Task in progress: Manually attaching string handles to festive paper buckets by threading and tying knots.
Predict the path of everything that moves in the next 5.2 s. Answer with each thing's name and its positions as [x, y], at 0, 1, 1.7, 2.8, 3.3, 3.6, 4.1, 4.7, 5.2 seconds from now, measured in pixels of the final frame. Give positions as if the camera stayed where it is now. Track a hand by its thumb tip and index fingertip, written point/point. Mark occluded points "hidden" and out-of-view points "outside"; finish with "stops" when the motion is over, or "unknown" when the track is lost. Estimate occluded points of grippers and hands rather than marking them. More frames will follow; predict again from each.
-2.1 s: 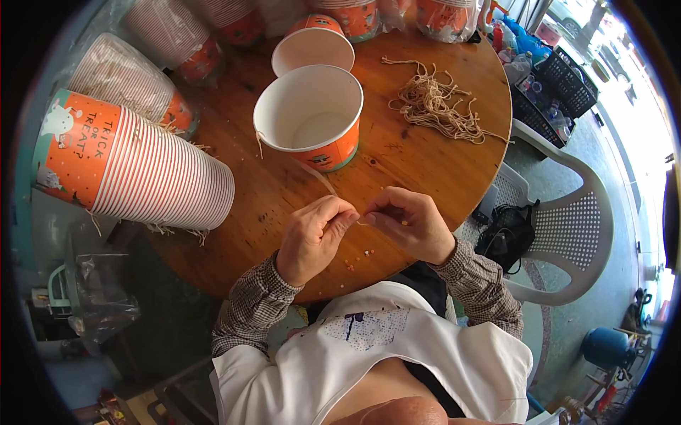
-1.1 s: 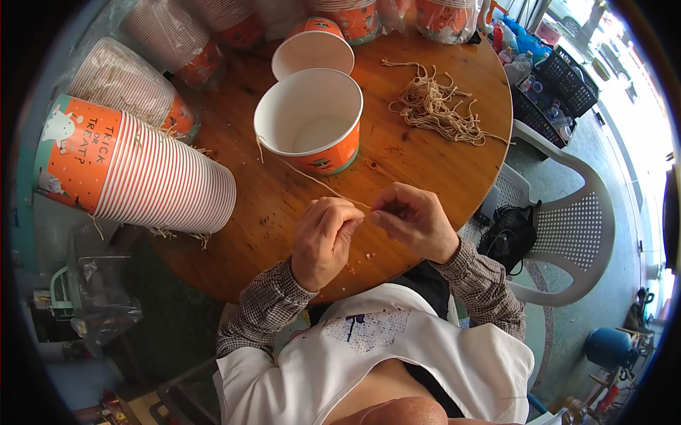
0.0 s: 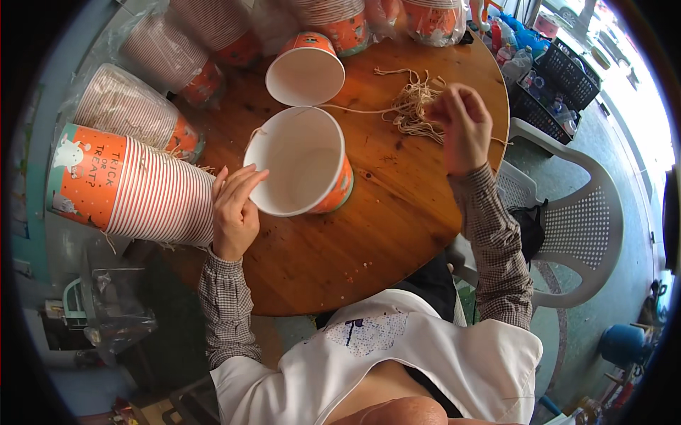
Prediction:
orange Halloween paper bucket: [300, 161] [313, 157] [312, 156] [312, 157] [316, 156] [315, 153] [301, 162] [300, 155] [299, 150]
piece of beige twine: [346, 109] [358, 157] [358, 158] [358, 165] [360, 164] [351, 176] [370, 143] [309, 137] [302, 134]
left hand: [246, 192]/[264, 167] [339, 189]/[338, 167] [340, 188]/[341, 168] [340, 186]/[342, 172] [339, 191]/[344, 177] [333, 176]/[335, 175] [341, 184]/[345, 179] [296, 175]/[295, 167] [304, 178]/[306, 169]
right hand: [450, 90]/[443, 89] [358, 182]/[361, 180] [357, 183]/[359, 181] [351, 181]/[350, 185] [348, 181]/[347, 184] [343, 187]/[344, 188] [388, 163]/[389, 158] [312, 182]/[312, 172] [315, 181]/[308, 170]

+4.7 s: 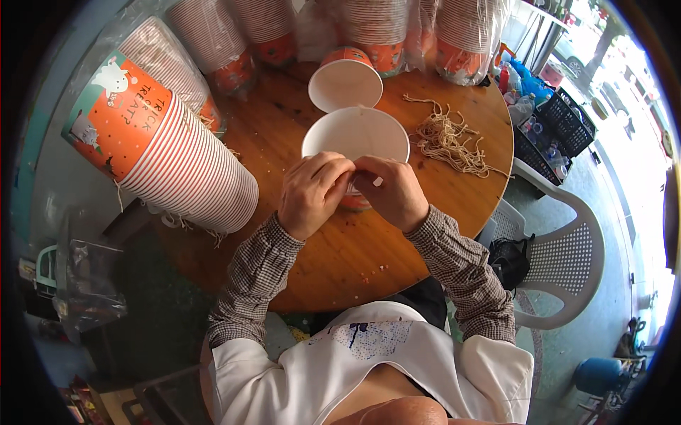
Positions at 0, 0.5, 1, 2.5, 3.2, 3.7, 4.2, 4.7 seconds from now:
orange Halloween paper bucket: [355, 151] [354, 148] [363, 152] [367, 153] [372, 152] [376, 151] [371, 152] [371, 153]
piece of beige twine: [364, 138] [355, 134] [369, 135] [377, 128] [378, 136] stops
left hand: [346, 169]/[350, 161] [348, 175]/[349, 167] [355, 178]/[355, 179] [347, 168]/[349, 168] [342, 169]/[348, 169] [341, 171]/[344, 165] [340, 168]/[337, 160] [341, 174]/[343, 169]
right hand: [356, 180]/[356, 171] [359, 178]/[356, 167] [373, 162]/[370, 153] [352, 179]/[356, 170] [354, 174]/[354, 165] [357, 173]/[358, 167] stops

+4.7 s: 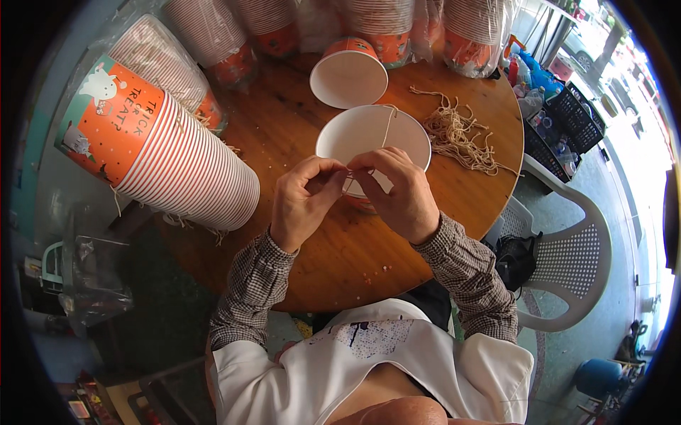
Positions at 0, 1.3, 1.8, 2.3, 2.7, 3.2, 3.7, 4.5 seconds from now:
orange Halloween paper bucket: [372, 152] [366, 162] [364, 165] [363, 162] [367, 169] [375, 161] [370, 155] [349, 135]
piece of beige twine: [385, 135] [365, 154] [362, 170] [372, 143] [387, 146] [409, 152] [391, 171] [335, 188]
left hand: [341, 174]/[343, 169] [326, 189]/[327, 189] [331, 201]/[332, 200] [352, 187]/[349, 178] [354, 189]/[349, 186] [357, 197]/[350, 195] [355, 199]/[352, 189] [327, 174]/[329, 168]
right hand: [362, 177]/[359, 167] [370, 179]/[369, 172] [376, 170]/[378, 164] [369, 182]/[366, 173] [385, 187]/[371, 171] [433, 139]/[435, 131] [425, 174]/[429, 147] [405, 177]/[400, 152]

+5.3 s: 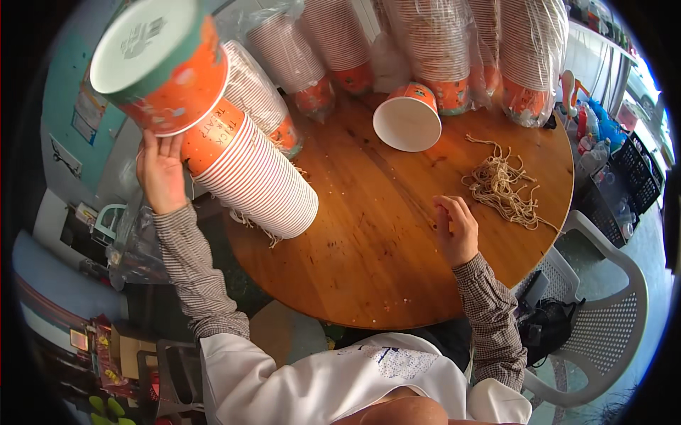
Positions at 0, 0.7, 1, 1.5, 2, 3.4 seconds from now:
orange Halloween paper bucket: [165, 66] [178, 96] [197, 116] [200, 122] stops
bundle of beige twine pieces: [502, 185] [502, 185] [502, 185] [502, 185] [509, 184] [501, 171]
left hand: [151, 131]/[160, 117] [161, 142]/[164, 141] [156, 147]/[159, 144] [177, 139]/[157, 126] [406, 188]/[411, 183] [337, 181]/[340, 181]
right hand: [445, 208]/[441, 199] [445, 213]/[440, 206] [447, 217]/[442, 209] [451, 212]/[448, 207] [471, 175]/[479, 178] [513, 173]/[511, 169]

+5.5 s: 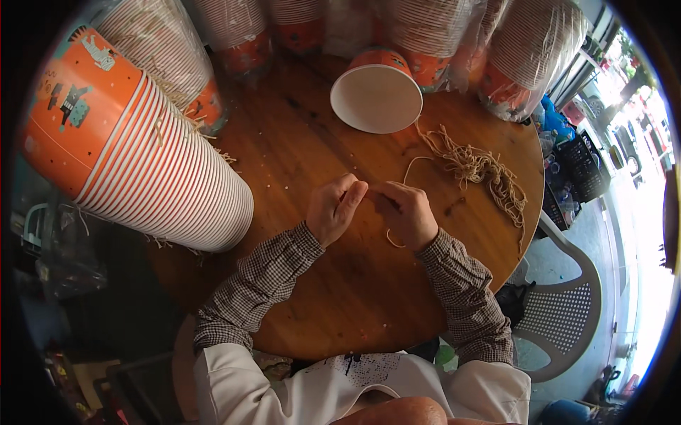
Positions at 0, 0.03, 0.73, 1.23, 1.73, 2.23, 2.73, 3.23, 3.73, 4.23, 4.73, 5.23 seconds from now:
orange Halloween paper bucket: [377, 92] [377, 92] [377, 92] [375, 89] [335, 142] [322, 154] [330, 155] [325, 154] [297, 151] [306, 145] stops
piece of beige twine: [405, 176] [405, 177] [394, 225] [397, 199] [410, 179] [403, 190] [402, 190] [402, 188] [396, 181] [412, 168] [371, 190] [372, 184]
left hand: [366, 185]/[358, 193] [365, 183]/[357, 193] [366, 185]/[365, 180] [420, 123]/[404, 108] [346, 195]/[338, 188] [339, 210]/[334, 206] [348, 214]/[344, 204] [339, 204]/[340, 197] [353, 195]/[355, 187] [358, 189]/[361, 183] [350, 185]/[356, 188] [352, 187]/[355, 186]
right hand: [378, 195]/[373, 191] [376, 198]/[371, 193] [380, 189]/[381, 188] [436, 146]/[433, 146] [366, 193]/[365, 193] [353, 213]/[354, 213] [353, 212]/[355, 209] [355, 209]/[356, 201] [358, 207]/[356, 192] [375, 197]/[373, 190] [380, 187]/[379, 185] [386, 182]/[382, 182]

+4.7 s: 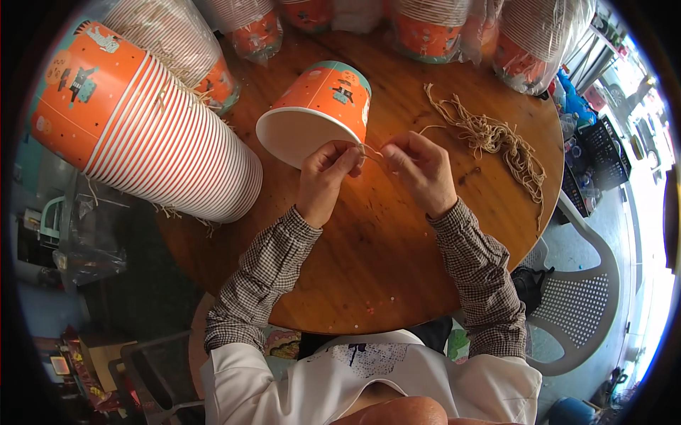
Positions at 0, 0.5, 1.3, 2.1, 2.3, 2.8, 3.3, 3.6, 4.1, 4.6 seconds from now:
piece of beige twine: [378, 154] [378, 148] [381, 172] [370, 157] [370, 154] [375, 169] [369, 165] [376, 165] [369, 154] [385, 167]
left hand: [356, 149]/[363, 153] [358, 151]/[361, 151] [370, 162]/[377, 160] [361, 158]/[363, 153] [361, 159]/[363, 152] [366, 165]/[370, 163] [358, 158]/[368, 158] [360, 159]/[367, 158] [336, 148]/[341, 149] [367, 166]/[377, 141]
right hand: [386, 150]/[386, 149] [392, 145]/[389, 146] [383, 164]/[383, 153] [381, 161]/[385, 153] [382, 162]/[384, 154] [382, 160]/[381, 152] [374, 169]/[373, 157] [386, 157]/[385, 150] [392, 148]/[390, 151] [391, 152]/[392, 152]

